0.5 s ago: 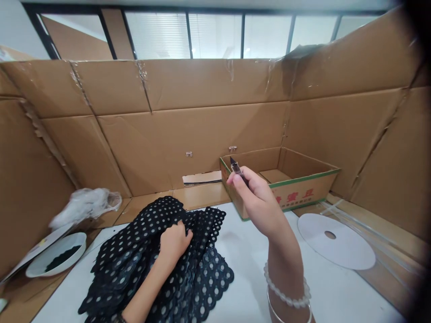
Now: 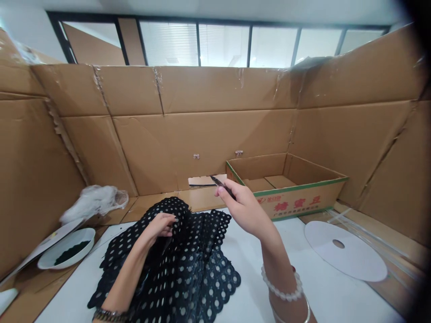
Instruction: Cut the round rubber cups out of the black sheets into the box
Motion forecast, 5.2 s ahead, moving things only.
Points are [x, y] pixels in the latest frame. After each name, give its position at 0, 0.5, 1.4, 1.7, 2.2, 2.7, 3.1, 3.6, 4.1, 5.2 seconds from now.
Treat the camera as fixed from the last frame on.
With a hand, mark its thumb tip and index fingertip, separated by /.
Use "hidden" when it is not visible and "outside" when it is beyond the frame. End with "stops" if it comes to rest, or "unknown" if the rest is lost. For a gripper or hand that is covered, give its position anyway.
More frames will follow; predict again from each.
metal craft knife: [223, 187] [207, 196] [213, 179] [227, 185] [209, 232] [189, 248] [173, 261] [174, 258] [173, 259] [219, 229]
black sheet of rubber cups: [172, 247] [160, 239] [186, 231] [191, 233] [186, 244] [185, 250] [183, 247] [182, 248] [183, 249] [189, 255]
left hand: [181, 216]/[178, 221] [141, 206]/[159, 201] [169, 201]/[166, 189] [172, 210]/[169, 193] [171, 221]/[169, 197] [164, 218]/[167, 196] [163, 223]/[163, 199] [165, 225]/[160, 199] [174, 232]/[168, 202] [182, 233]/[166, 194]
right hand: [218, 188]/[219, 199] [189, 203]/[194, 189] [209, 184]/[204, 175] [216, 191]/[207, 181] [185, 230]/[178, 230] unknown

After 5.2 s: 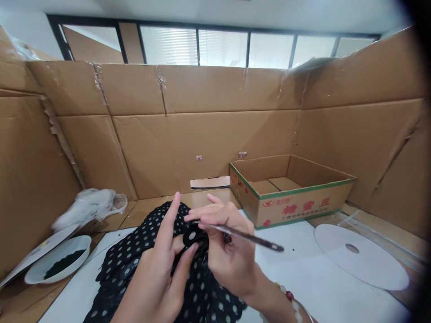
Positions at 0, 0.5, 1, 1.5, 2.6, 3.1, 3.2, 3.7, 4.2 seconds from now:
metal craft knife: [241, 235] [257, 185] [276, 236] [224, 275] [228, 250] [216, 258] [218, 258] [227, 245] [218, 239]
black sheet of rubber cups: [199, 265] [215, 250] [200, 251] [181, 252] [181, 258] [181, 261] [181, 261] [183, 259] [188, 260]
left hand: [194, 240]/[174, 196] [202, 237]/[179, 198] unknown
right hand: [211, 220]/[204, 228] [235, 182]/[241, 189] [226, 216]/[225, 219] [194, 240]/[186, 253] [195, 226]/[181, 212] [183, 236]/[180, 220] [182, 237]/[181, 223] [181, 235]/[193, 220] [185, 223]/[190, 222]

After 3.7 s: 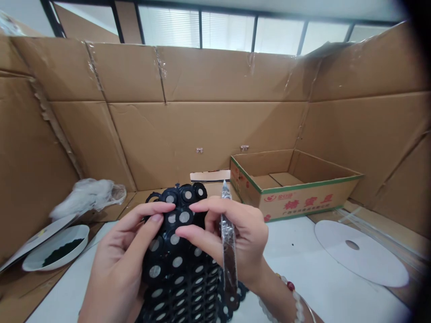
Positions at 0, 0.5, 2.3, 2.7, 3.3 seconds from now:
metal craft knife: [229, 242] [219, 235] [231, 242] [228, 240] [229, 235]
black sheet of rubber cups: [181, 256] [185, 256] [189, 250] [188, 251] [185, 252]
left hand: [170, 211]/[164, 209] [185, 219]/[174, 210] [187, 227]/[173, 221] [191, 228]/[177, 214] [185, 232]/[170, 217]
right hand: [178, 230]/[192, 213] [183, 217]/[189, 215] [205, 227]/[194, 237] [200, 227]/[191, 235] [195, 216]/[191, 216]

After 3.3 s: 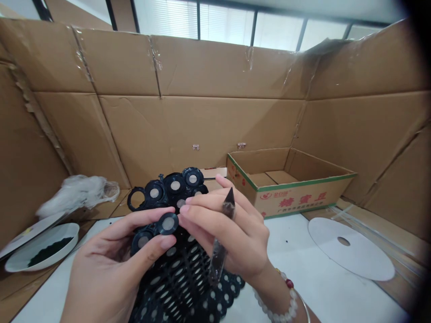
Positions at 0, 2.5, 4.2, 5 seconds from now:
metal craft knife: [222, 235] [224, 234] [284, 171] [224, 216]
black sheet of rubber cups: [175, 253] hidden hidden [159, 281]
round black rubber cup: [168, 224] [175, 220] hidden [280, 174]
right hand: [187, 215]/[182, 216] [163, 241]/[172, 206] [267, 165]/[271, 158] [173, 203]/[191, 216]

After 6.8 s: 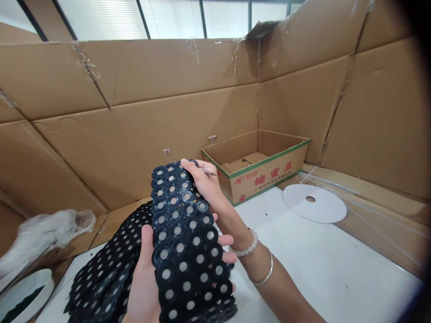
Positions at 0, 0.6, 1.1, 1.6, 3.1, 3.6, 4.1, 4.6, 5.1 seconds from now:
metal craft knife: [205, 170] [208, 165] [213, 161] [217, 158] [232, 156] [227, 165] [221, 178] [211, 199] [207, 201]
black sheet of rubber cups: [189, 247] [188, 244] [187, 248] [197, 249] [211, 220] [202, 236] [168, 263] [154, 274] [149, 274]
left hand: [153, 224]/[214, 219] [160, 228]/[215, 221] [156, 229]/[215, 222] [168, 230]/[235, 248] [193, 261]/[222, 236] [196, 237]/[184, 238] [153, 247]/[146, 226] [146, 263]/[142, 256] [150, 267]/[141, 271]
right hand: [181, 159]/[187, 175] [182, 160]/[184, 168] [181, 162]/[183, 173] [202, 153]/[204, 163] [214, 143]/[209, 154] unknown

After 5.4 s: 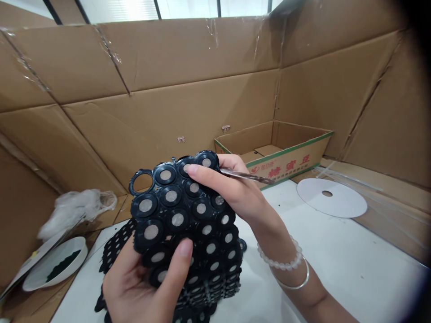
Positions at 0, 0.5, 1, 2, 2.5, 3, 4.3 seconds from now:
metal craft knife: [242, 175] [249, 179] [257, 189] [254, 209] [253, 209] [252, 204] [239, 158]
black sheet of rubber cups: [189, 231] [192, 228] [197, 225] [191, 226] [191, 227] [190, 225] [198, 222]
left hand: [186, 230]/[177, 230] [191, 228]/[184, 222] [191, 220]/[178, 224] [185, 213]/[173, 208] [185, 212]/[175, 211] [181, 215]/[173, 209] [195, 214]/[185, 199]
right hand: [183, 175]/[198, 190] [186, 174]/[210, 191] [187, 176]/[218, 191] [182, 196]/[217, 203] [185, 191]/[219, 203] [189, 187]/[217, 199] [198, 145]/[197, 166]

